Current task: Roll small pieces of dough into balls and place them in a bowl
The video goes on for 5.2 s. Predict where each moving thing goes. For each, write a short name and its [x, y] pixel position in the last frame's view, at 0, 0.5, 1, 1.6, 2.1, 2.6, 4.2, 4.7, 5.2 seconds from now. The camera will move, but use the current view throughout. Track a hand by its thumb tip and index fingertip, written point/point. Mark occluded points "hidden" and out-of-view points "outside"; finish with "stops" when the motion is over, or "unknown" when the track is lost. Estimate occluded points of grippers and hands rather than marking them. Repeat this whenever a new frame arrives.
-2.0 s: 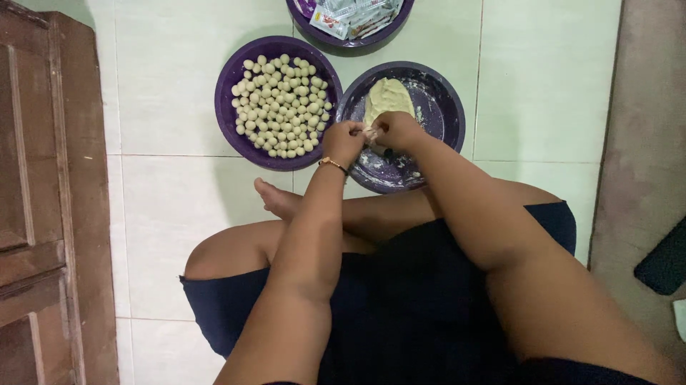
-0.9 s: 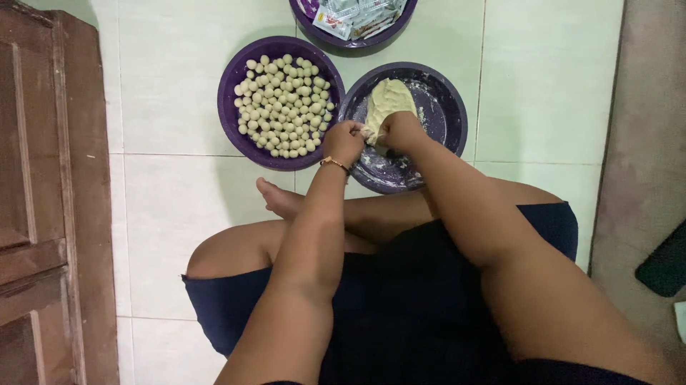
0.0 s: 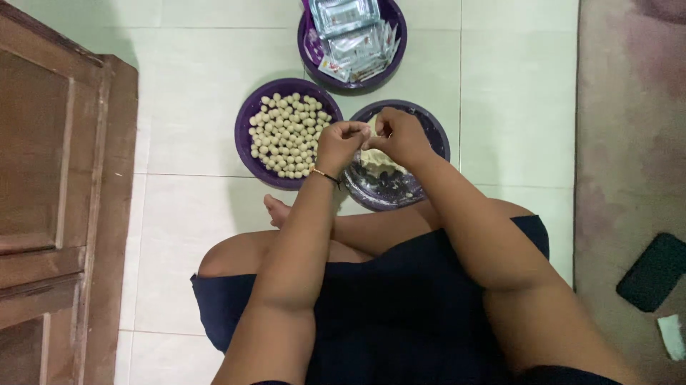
small pale dough piece: [369, 130] [355, 122] [354, 120] [350, 120] [338, 140] hidden [372, 149] stops
left hand: [367, 132]/[366, 128] [351, 121]/[350, 113] [346, 111]/[358, 110] [312, 104]/[347, 98] [285, 112]/[344, 83] [307, 126]/[344, 93] [355, 146]/[362, 97] [319, 134]/[341, 93] [312, 132]/[336, 92]
right hand: [367, 135]/[379, 130] [359, 127]/[361, 120] [356, 118]/[357, 109] [357, 121]/[359, 116] [357, 127]/[350, 124] [357, 132]/[344, 84] [407, 114]/[390, 61] [380, 135]/[362, 74] [354, 143]/[343, 79]

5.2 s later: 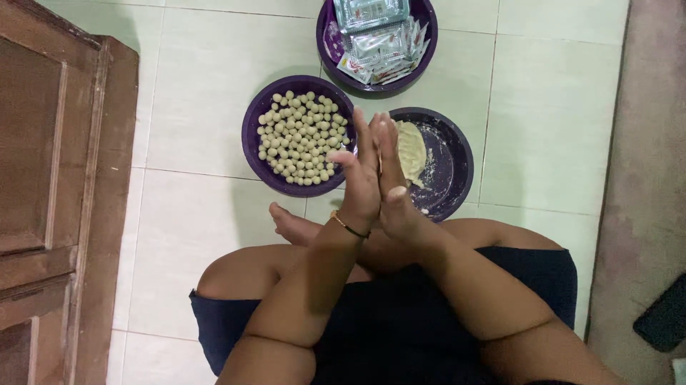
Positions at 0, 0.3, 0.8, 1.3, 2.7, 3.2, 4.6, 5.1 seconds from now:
small pale dough piece: [406, 186] [406, 187] [399, 192] hidden [385, 192] [379, 192] stops
left hand: [338, 159]/[364, 110] [362, 173]/[394, 120] [359, 165]/[383, 118] [323, 157]/[354, 116] [346, 168]/[356, 113] [320, 169]/[354, 111] [330, 164]/[351, 111] [320, 165]/[350, 107]
right hand: [396, 197]/[386, 115] [451, 163]/[440, 89] [433, 181]/[424, 103] [393, 197]/[380, 122] [419, 179]/[393, 111] [415, 172]/[387, 110] [400, 178]/[379, 115] [402, 169]/[381, 115]

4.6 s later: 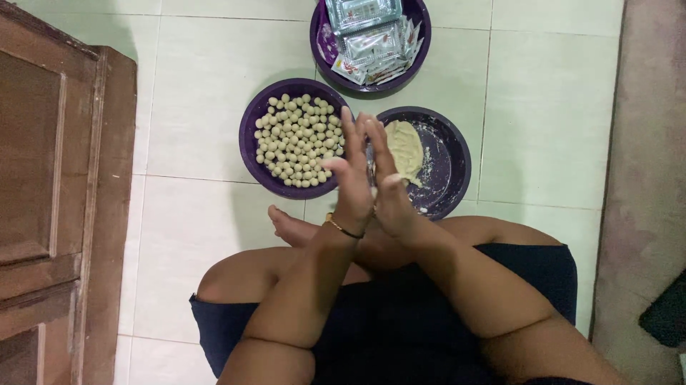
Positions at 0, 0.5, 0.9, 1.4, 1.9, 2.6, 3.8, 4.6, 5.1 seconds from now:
small pale dough piece: [374, 192] [373, 189] [400, 188] hidden hidden [369, 194] hidden hidden [373, 186]
left hand: [325, 165]/[346, 112] [314, 167]/[344, 109] [372, 178]/[382, 126] [347, 166]/[366, 117] [312, 161]/[339, 110] [315, 166]/[341, 116] [354, 171]/[374, 120] [374, 186]/[348, 115] [340, 159]/[354, 107]
right hand: [393, 178]/[371, 115] [395, 168]/[374, 115] [436, 147]/[418, 90] [417, 158]/[400, 102] [378, 168]/[371, 117] [387, 191]/[363, 122] [377, 180]/[365, 117] [397, 165]/[387, 110] [405, 160]/[379, 109]

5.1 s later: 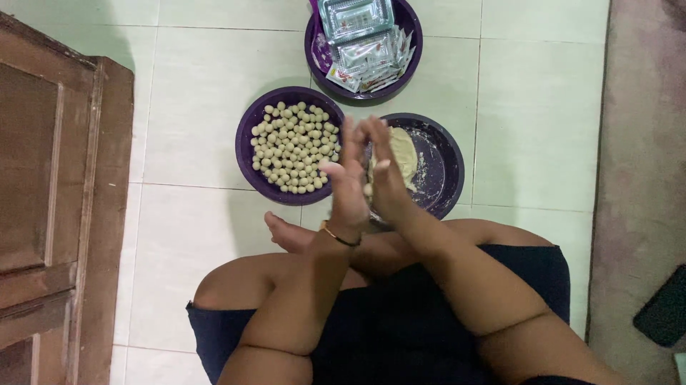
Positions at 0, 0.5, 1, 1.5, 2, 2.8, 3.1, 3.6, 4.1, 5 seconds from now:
small pale dough piece: [368, 189] [368, 194] [369, 198] [359, 189] [364, 188] [372, 186] [376, 193] [376, 171] hidden hidden
left hand: [335, 163]/[347, 113] [346, 172]/[372, 128] [317, 166]/[341, 123] [309, 167]/[332, 119] [339, 170]/[368, 130] [310, 175]/[346, 114] [328, 173]/[360, 116] [331, 165]/[375, 153] [331, 168]/[360, 159] [324, 169]/[340, 168]
right hand: [398, 163]/[372, 114] [414, 158]/[387, 103] [383, 198]/[352, 132] [388, 173]/[361, 116] [409, 165]/[384, 108] [391, 188]/[373, 112] [404, 204]/[387, 116] [405, 130]/[373, 121] [352, 147]/[350, 155] [371, 134]/[370, 138]

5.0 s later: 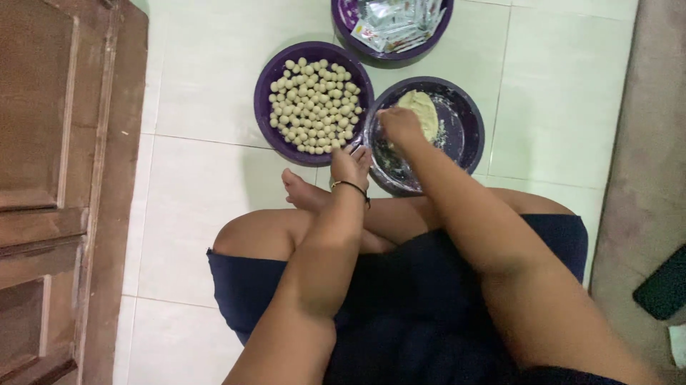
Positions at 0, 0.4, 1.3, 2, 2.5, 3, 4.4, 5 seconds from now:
small pale dough piece: hidden hidden hidden [385, 147] [388, 143] [394, 142] [413, 109] [401, 109]
left hand: [334, 146]/[349, 147] [386, 143]/[383, 141] [379, 151]/[379, 158] [378, 151]/[383, 153] [379, 153]/[381, 146] [398, 153]/[390, 149] [406, 120]/[405, 109] [399, 117]/[396, 106]
right hand: [384, 113]/[382, 117] [445, 124]/[439, 128] [389, 150]/[392, 152] [383, 149]/[390, 144] [387, 146]/[391, 143] [393, 143]/[396, 140] [423, 113]/[421, 102] [424, 111]/[418, 107]

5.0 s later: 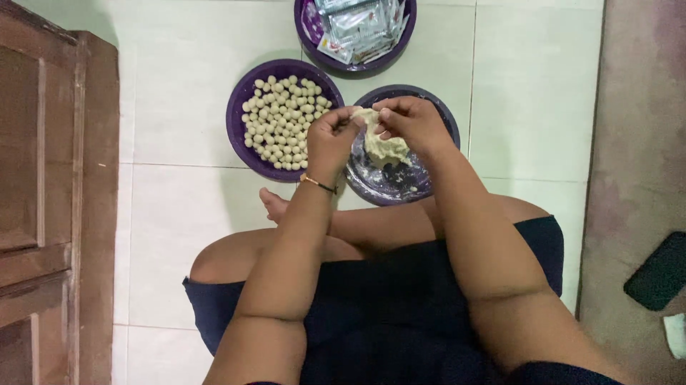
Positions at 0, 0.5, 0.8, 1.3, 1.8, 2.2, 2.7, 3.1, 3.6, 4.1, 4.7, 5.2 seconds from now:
small pale dough piece: [363, 114] [352, 118] [355, 129] [361, 139] [366, 147] [367, 125] [350, 110] [356, 113] [348, 117] [354, 125] [333, 140] hidden
left hand: [360, 123]/[357, 112] [350, 120]/[352, 109] [357, 131]/[356, 123] [365, 150]/[366, 156] [366, 149]/[368, 149] [361, 130]/[364, 117] [355, 116]/[351, 98] [344, 112]/[355, 101] [340, 113]/[345, 108] [350, 121]/[355, 113] [277, 106]/[339, 72] [321, 120]/[360, 89]
right hand: [387, 114]/[381, 111] [372, 153]/[374, 152] [378, 148]/[379, 149] [369, 149]/[373, 150] [370, 146]/[372, 146] [378, 122]/[376, 119] [360, 122]/[361, 98] [359, 112]/[359, 103] [349, 124]/[348, 101] [352, 126]/[349, 109] [339, 154]/[340, 139] [383, 149]/[359, 79]

